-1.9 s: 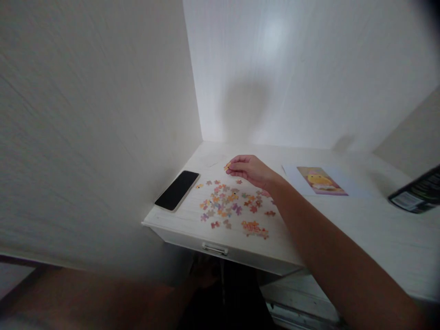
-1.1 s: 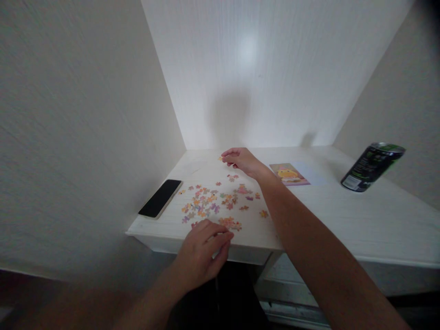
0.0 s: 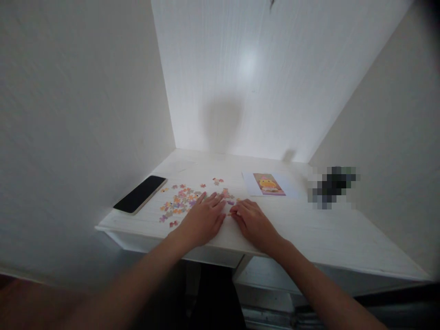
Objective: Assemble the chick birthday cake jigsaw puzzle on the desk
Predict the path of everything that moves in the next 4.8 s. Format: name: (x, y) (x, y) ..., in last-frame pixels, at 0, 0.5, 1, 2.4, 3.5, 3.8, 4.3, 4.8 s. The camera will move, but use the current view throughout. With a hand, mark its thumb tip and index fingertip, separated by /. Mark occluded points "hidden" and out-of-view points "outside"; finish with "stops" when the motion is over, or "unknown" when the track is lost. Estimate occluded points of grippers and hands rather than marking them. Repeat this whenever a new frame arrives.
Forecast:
joined pink puzzle pieces: (225, 193) (225, 193) (229, 196) (229, 226) (230, 225) (230, 227) stops
orange-yellow puzzle piece: (233, 211) (243, 210) (253, 209) (227, 231) (225, 232) (225, 233) hidden hidden
left hand: (224, 214)/(229, 203) (217, 224)/(214, 199) (240, 221)/(234, 203) (225, 225)/(233, 223) (226, 227)/(233, 225) (223, 227)/(233, 220) (226, 235)/(229, 235) (225, 239)/(225, 238)
right hand: (234, 215)/(232, 217) (240, 220)/(234, 206) (258, 211)/(257, 210) (233, 236)/(229, 234) (232, 236)/(227, 235) (231, 244)/(225, 234) (222, 200)/(218, 195) (192, 197)/(189, 195)

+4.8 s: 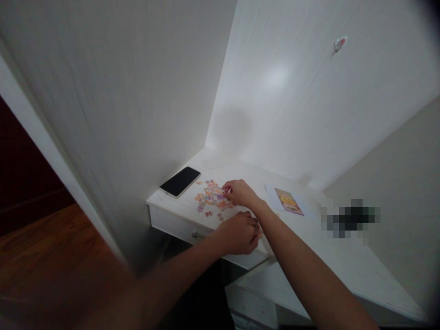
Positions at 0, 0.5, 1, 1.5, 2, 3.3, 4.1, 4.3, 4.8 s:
yellow puzzle piece with black eye: hidden hidden hidden (245, 186) (266, 231) (260, 230) (261, 232) stops
left hand: (259, 239)/(256, 238) (258, 236)/(260, 237) (254, 234)/(264, 234) (255, 234)/(264, 236) (256, 233)/(263, 235) (258, 232)/(264, 234) (257, 234)/(261, 235) (257, 234)/(261, 230) (259, 235)/(273, 213)
right hand: (225, 194)/(222, 192) (232, 193)/(227, 192) (236, 196)/(229, 195) (253, 197)/(248, 196) (272, 235)/(270, 231) (271, 238)/(267, 237) (268, 237)/(263, 235) (260, 218)/(256, 216) (204, 196)/(197, 192)

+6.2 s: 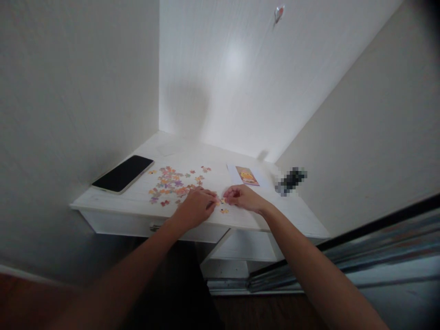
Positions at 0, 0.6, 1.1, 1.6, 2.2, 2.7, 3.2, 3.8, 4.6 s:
right hand: (226, 202)/(224, 200) (229, 203)/(227, 204) (231, 204)/(228, 201) (227, 204)/(224, 199) (221, 201)/(219, 199) (224, 205)/(218, 207) (224, 206)/(221, 202) (227, 204)/(224, 203) (220, 210)/(214, 208)

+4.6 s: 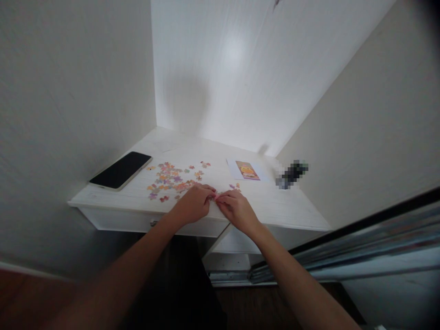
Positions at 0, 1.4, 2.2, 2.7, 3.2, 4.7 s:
yellow puzzle piece with black eye: (150, 168) (150, 168) (150, 168) (151, 167) (153, 166) (218, 196)
left hand: (208, 199)/(218, 199) (209, 201)/(220, 200) (216, 203)/(217, 203) (217, 201)/(221, 175) (212, 202)/(218, 198) (212, 197)/(215, 196)
right hand: (219, 204)/(213, 203) (214, 216)/(210, 203) (229, 193)/(226, 188) (151, 168)/(145, 166) (161, 167)/(155, 165) (222, 199)/(219, 195)

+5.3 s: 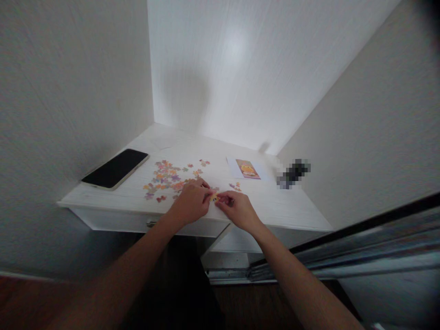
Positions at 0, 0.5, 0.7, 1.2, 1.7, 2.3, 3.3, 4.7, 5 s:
yellow puzzle piece with black eye: (215, 199) (216, 199) (216, 197) (217, 198) (216, 197) (224, 207) (230, 208) stops
right hand: (218, 203)/(215, 198) (216, 202)/(216, 200) (218, 203)/(217, 197) (219, 204)/(219, 196) (217, 204)/(214, 203) (225, 209)/(228, 206) (231, 197)/(228, 189) (224, 207)/(217, 194) (223, 209)/(222, 190)

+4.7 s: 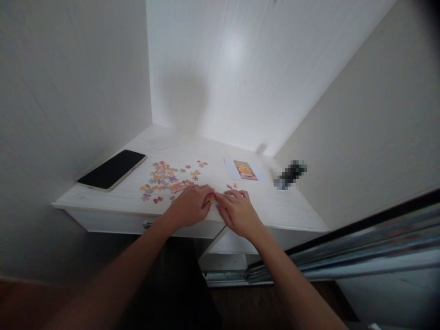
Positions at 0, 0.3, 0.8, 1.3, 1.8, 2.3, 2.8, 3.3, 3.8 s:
yellow puzzle piece with black eye: (227, 209) (227, 209) hidden hidden hidden hidden (227, 209) (221, 203) (217, 201)
right hand: (220, 208)/(214, 196) (219, 210)/(218, 191) (219, 204)/(216, 196) (221, 201)/(215, 197) (220, 201)/(214, 198) (217, 204)/(212, 199) (231, 211)/(230, 200) (222, 206)/(222, 197) (221, 205)/(218, 203)

